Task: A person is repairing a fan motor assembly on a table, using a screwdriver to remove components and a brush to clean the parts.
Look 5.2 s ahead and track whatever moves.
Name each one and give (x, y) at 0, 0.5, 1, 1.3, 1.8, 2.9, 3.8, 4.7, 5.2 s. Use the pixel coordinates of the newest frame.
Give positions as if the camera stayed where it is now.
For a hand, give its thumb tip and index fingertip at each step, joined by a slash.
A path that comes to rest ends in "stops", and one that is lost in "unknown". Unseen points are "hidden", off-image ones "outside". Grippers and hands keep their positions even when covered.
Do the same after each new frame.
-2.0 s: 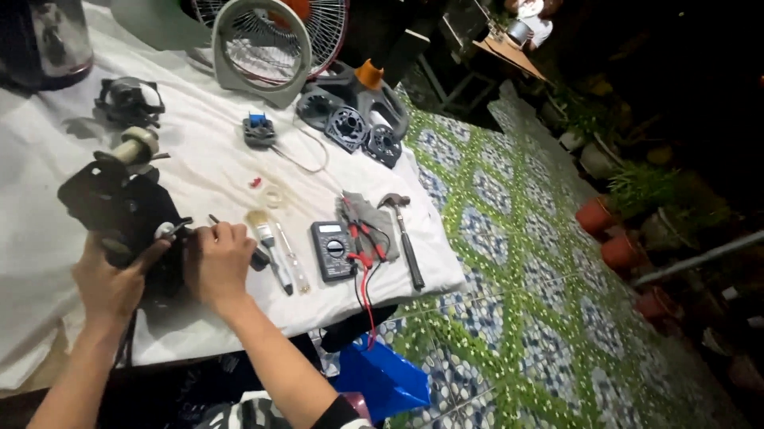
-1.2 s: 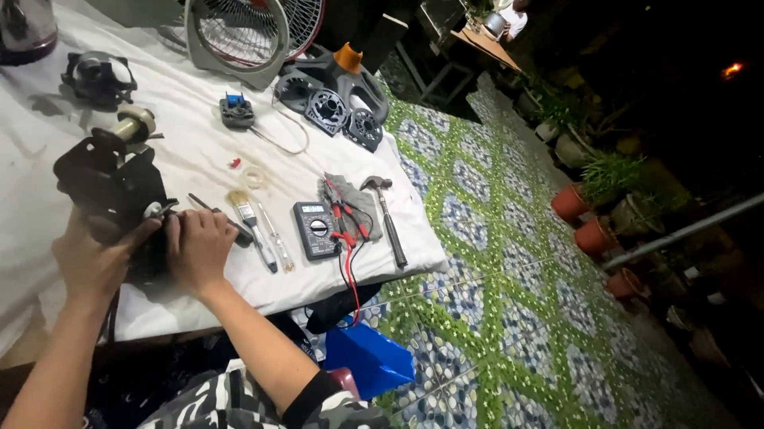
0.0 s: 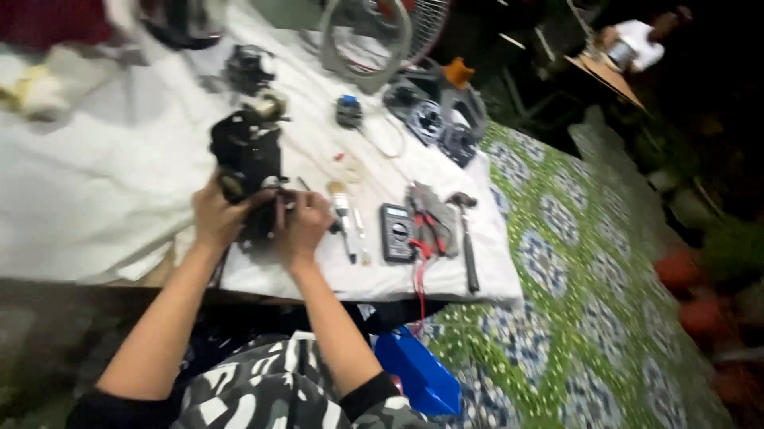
black motor assembly with spool: (251, 164) (248, 160) (253, 162) (250, 161) (251, 159) (244, 159) (218, 185) (213, 179) (204, 187)
left hand: (266, 192)/(236, 173) (271, 187)/(238, 167) (275, 189)/(240, 172) (273, 189)/(240, 167) (276, 189)/(242, 171) (270, 187)/(239, 163) (200, 164)/(233, 169) (199, 175)/(206, 176) (216, 199)/(205, 177)
right hand: (278, 203)/(288, 200) (281, 199)/(290, 202) (282, 202)/(290, 200) (282, 200)/(290, 202) (283, 203)/(290, 201) (281, 202)/(289, 204) (278, 218)/(286, 199) (273, 213)/(281, 210) (292, 217)/(288, 209)

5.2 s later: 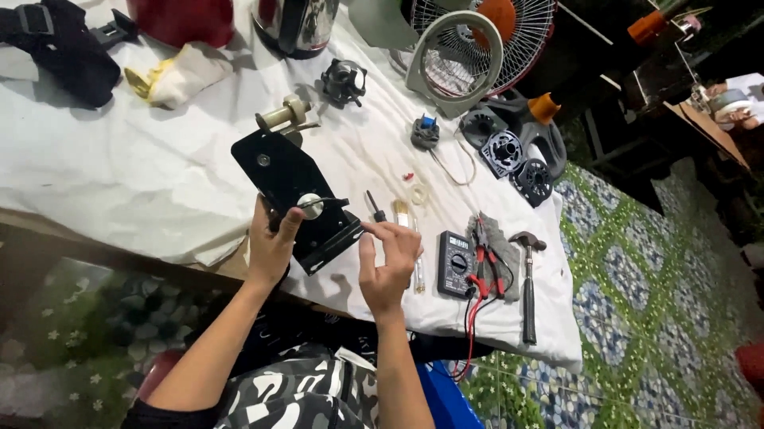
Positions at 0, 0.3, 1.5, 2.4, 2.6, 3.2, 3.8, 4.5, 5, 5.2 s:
black motor assembly with spool: (290, 191) (304, 196) (317, 202) (321, 200) (322, 202) (322, 199) (328, 203) (332, 203) (349, 208) (350, 208)
left hand: (300, 204)/(291, 181) (328, 225)/(297, 202) (339, 235)/(302, 219) (342, 232)/(307, 220) (346, 234)/(309, 220) (342, 234)/(307, 220) (343, 238)/(309, 220) (345, 237)/(313, 215) (355, 243)/(328, 209) (360, 251)/(329, 207)
right hand: (364, 233)/(362, 225) (351, 234)/(355, 231) (349, 238)/(358, 237) (351, 236)/(357, 237) (352, 235)/(357, 236) (350, 241)/(356, 238) (353, 235)/(357, 238) (352, 235)/(358, 237) (357, 242)/(364, 236) (358, 241)/(364, 236)

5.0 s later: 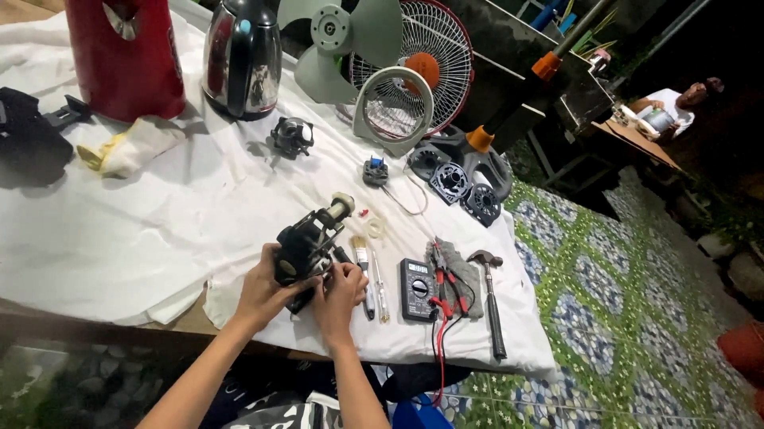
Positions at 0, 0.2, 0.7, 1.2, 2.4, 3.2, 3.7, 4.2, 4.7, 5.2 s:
black motor assembly with spool: (307, 249) (308, 249) (307, 249) (304, 248) (289, 223) (276, 227) (251, 209) (260, 218) (267, 221) (278, 231)
black-handled screwdriver: (340, 254) (340, 254) (340, 254) (340, 254) (350, 274) (326, 280) (304, 273) (302, 277) (303, 280) (302, 288)
left hand: (315, 282)/(285, 253) (320, 288)/(287, 251) (321, 288)/(304, 245) (324, 287)/(301, 242) (307, 261)/(264, 214) (299, 254)/(293, 207) (243, 233)/(253, 210) (267, 236)/(269, 194) (272, 248)/(281, 204) (273, 259)/(284, 218)
right hand: (319, 281)/(325, 275) (320, 280)/(326, 275) (321, 279)/(324, 273) (324, 276)/(326, 276) (363, 283)/(365, 275) (331, 288)/(333, 279) (311, 280)/(315, 269) (308, 285)/(312, 274) (309, 287)/(312, 278) (307, 298)/(310, 284)

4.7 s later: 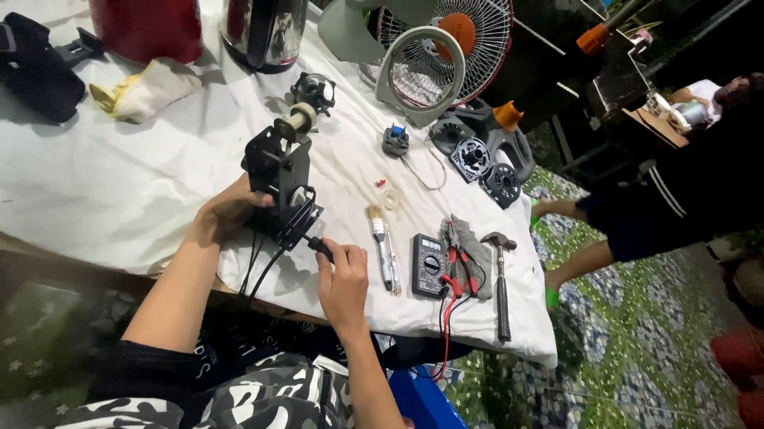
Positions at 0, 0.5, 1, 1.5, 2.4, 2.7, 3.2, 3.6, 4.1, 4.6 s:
black motor assembly with spool: (282, 179) (292, 190) stops
left hand: (286, 207)/(297, 162) (285, 219)/(298, 178) (303, 240)/(277, 173) (288, 236)/(269, 190) (286, 245)/(271, 195) stops

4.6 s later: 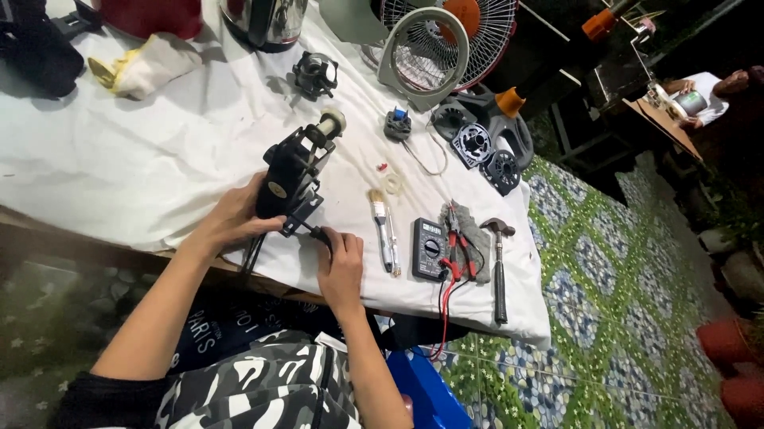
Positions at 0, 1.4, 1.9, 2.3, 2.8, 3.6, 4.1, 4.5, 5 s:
black motor assembly with spool: (294, 176) (294, 177) (293, 174) (291, 158) (297, 169) stops

